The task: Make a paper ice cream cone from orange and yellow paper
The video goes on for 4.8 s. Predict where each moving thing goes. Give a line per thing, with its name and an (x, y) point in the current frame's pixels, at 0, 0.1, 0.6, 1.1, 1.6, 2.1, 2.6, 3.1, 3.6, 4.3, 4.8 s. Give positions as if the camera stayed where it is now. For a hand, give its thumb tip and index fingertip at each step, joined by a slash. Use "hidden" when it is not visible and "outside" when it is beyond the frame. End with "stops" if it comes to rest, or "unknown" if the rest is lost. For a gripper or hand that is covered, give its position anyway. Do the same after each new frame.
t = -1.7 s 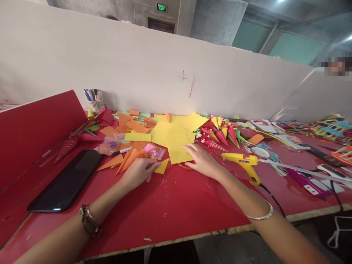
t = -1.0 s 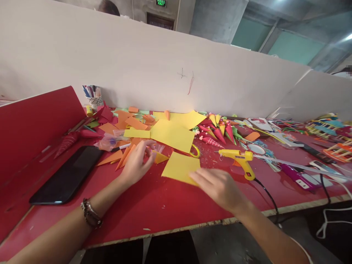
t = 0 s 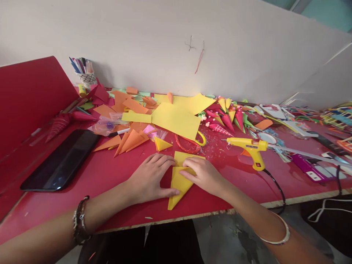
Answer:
yellow folding paper sheet: (181, 180) (181, 180) (180, 178) (180, 178) (181, 177) (181, 178) (185, 173) (185, 173) (186, 173) (186, 164) (199, 190)
left hand: (179, 193)/(178, 167) (180, 194)/(179, 165) (179, 193)/(181, 164) (177, 195)/(181, 166) (176, 201)/(182, 180) (169, 202)/(182, 177) (166, 205)/(182, 176) (167, 204)/(182, 176) (167, 203)/(182, 176) (177, 180)/(181, 180) (171, 171)/(175, 172)
right hand: (181, 171)/(185, 172) (181, 170)/(185, 171) (184, 166)/(186, 172) (183, 166)/(185, 171) (184, 166)/(185, 171) (183, 165)/(185, 170) (187, 212)/(176, 204) (199, 196)/(188, 191) (216, 177)/(208, 174) (203, 174)/(198, 167) (213, 189)/(199, 178)

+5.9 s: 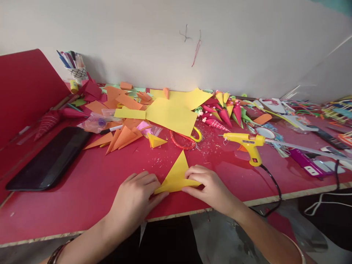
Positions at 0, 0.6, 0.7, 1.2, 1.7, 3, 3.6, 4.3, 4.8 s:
yellow folding paper sheet: (177, 177) (176, 178) (175, 178) (176, 176) (175, 178) (174, 176) (185, 194) (184, 191) (182, 187)
left hand: (165, 190)/(157, 195) (164, 194)/(156, 197) (164, 192)/(156, 193) (153, 187)/(173, 180) (145, 207)/(168, 195) (163, 203)/(172, 189) (172, 195)/(177, 188) (167, 187)/(171, 174) (166, 185)/(169, 172)
right hand: (183, 187)/(185, 188) (184, 187)/(186, 189) (183, 185)/(188, 187) (183, 183)/(191, 189) (183, 188)/(177, 169) (181, 180)/(175, 186) (195, 178)/(185, 190) (185, 173)/(180, 169) (190, 178)/(189, 161)

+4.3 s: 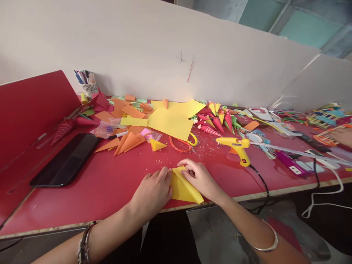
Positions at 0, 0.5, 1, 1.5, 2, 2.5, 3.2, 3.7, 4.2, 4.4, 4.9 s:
yellow folding paper sheet: (183, 188) (181, 184) (181, 177) (175, 177) (175, 177) (167, 178) (168, 179) (174, 180) (165, 170) (164, 167) (170, 186)
yellow paper strip: hidden hidden hidden (188, 175) (191, 180) (192, 180) (214, 175) (177, 158) (133, 115) (135, 119) (135, 119)
left hand: (168, 184)/(171, 174) (167, 183)/(170, 172) (167, 181)/(175, 175) (167, 182)/(176, 176) (170, 189)/(181, 183) (170, 195)/(185, 182) (176, 209)/(195, 192) (169, 162)/(166, 169) (132, 124)/(127, 112) (141, 148)/(157, 129) (159, 191)/(166, 189)
right hand: (183, 171)/(179, 169) (187, 175)/(187, 161) (190, 166)/(184, 158) (193, 170)/(186, 162) (189, 169)/(184, 163) (194, 176)/(189, 171) (218, 173)/(210, 173) (182, 159)/(177, 150) (178, 175)/(174, 151) (181, 171)/(172, 169) (182, 179)/(173, 182)

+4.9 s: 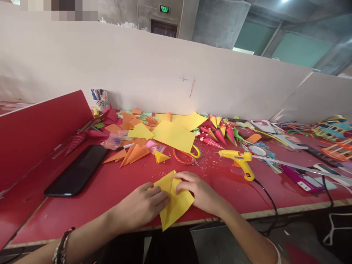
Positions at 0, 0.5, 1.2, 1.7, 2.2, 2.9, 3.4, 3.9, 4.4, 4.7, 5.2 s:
yellow folding paper sheet: (174, 199) (171, 189) (170, 186) (169, 186) (168, 186) (167, 186) (171, 187) (177, 192) (126, 207) (166, 197) (166, 164)
left hand: (163, 204)/(170, 202) (159, 198)/(158, 203) (157, 187)/(153, 197) (155, 189)/(162, 181) (149, 196)/(168, 181) (145, 198)/(167, 181) (146, 197)/(167, 181) (167, 228)/(178, 197) (177, 210)/(170, 218) (160, 183)/(154, 191) (100, 160)/(94, 150)
right hand: (186, 192)/(177, 195) (187, 195)/(183, 201) (183, 183)/(186, 192) (183, 182)/(185, 190) (183, 183)/(185, 189) (163, 218)/(160, 197) (196, 211)/(190, 194) (190, 220)/(189, 205) (184, 208)/(186, 218) (176, 185)/(182, 196) (185, 157)/(188, 164)

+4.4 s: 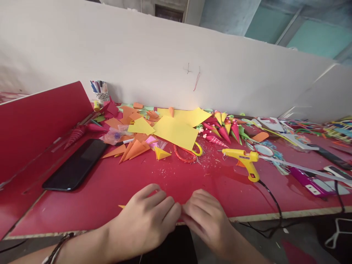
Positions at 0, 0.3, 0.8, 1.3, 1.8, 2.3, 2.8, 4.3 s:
yellow folding paper sheet: (122, 207) (164, 198) (167, 162) (153, 157) (156, 145) (155, 146) (154, 155) (162, 148)
left hand: (175, 212)/(168, 220) (159, 183)/(152, 191) (98, 156)/(92, 144) (104, 154)/(92, 135) (156, 154)/(158, 135) (156, 154)/(159, 147) (156, 154)/(162, 156) (152, 151)/(154, 155)
right hand: (183, 210)/(185, 220) (176, 186)/(182, 198) (186, 155)/(189, 163) (170, 149)/(171, 154) (169, 151)/(167, 154) (165, 160)/(163, 151) (160, 171)/(165, 144) (180, 150)/(170, 142)

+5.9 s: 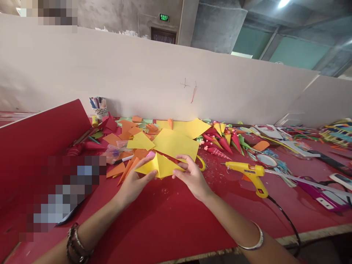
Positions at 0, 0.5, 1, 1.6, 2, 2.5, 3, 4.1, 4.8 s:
yellow folding paper sheet: (160, 166) (164, 169) (167, 172) (167, 168) (169, 168) (168, 168) (168, 169) (168, 170) (173, 166)
left hand: (157, 171)/(154, 157) (163, 177)/(161, 181) (165, 182)/(167, 179) (165, 181)/(167, 190) (118, 200)/(124, 195) (58, 200)/(61, 175) (63, 200)/(64, 175) unknown
right hand: (174, 171)/(176, 161) (169, 176)/(167, 180) (167, 181)/(163, 179) (171, 176)/(166, 169) (172, 175)/(168, 171) (171, 175)/(168, 170) (171, 176)/(168, 174) (171, 176)/(166, 174) (175, 171)/(172, 168)

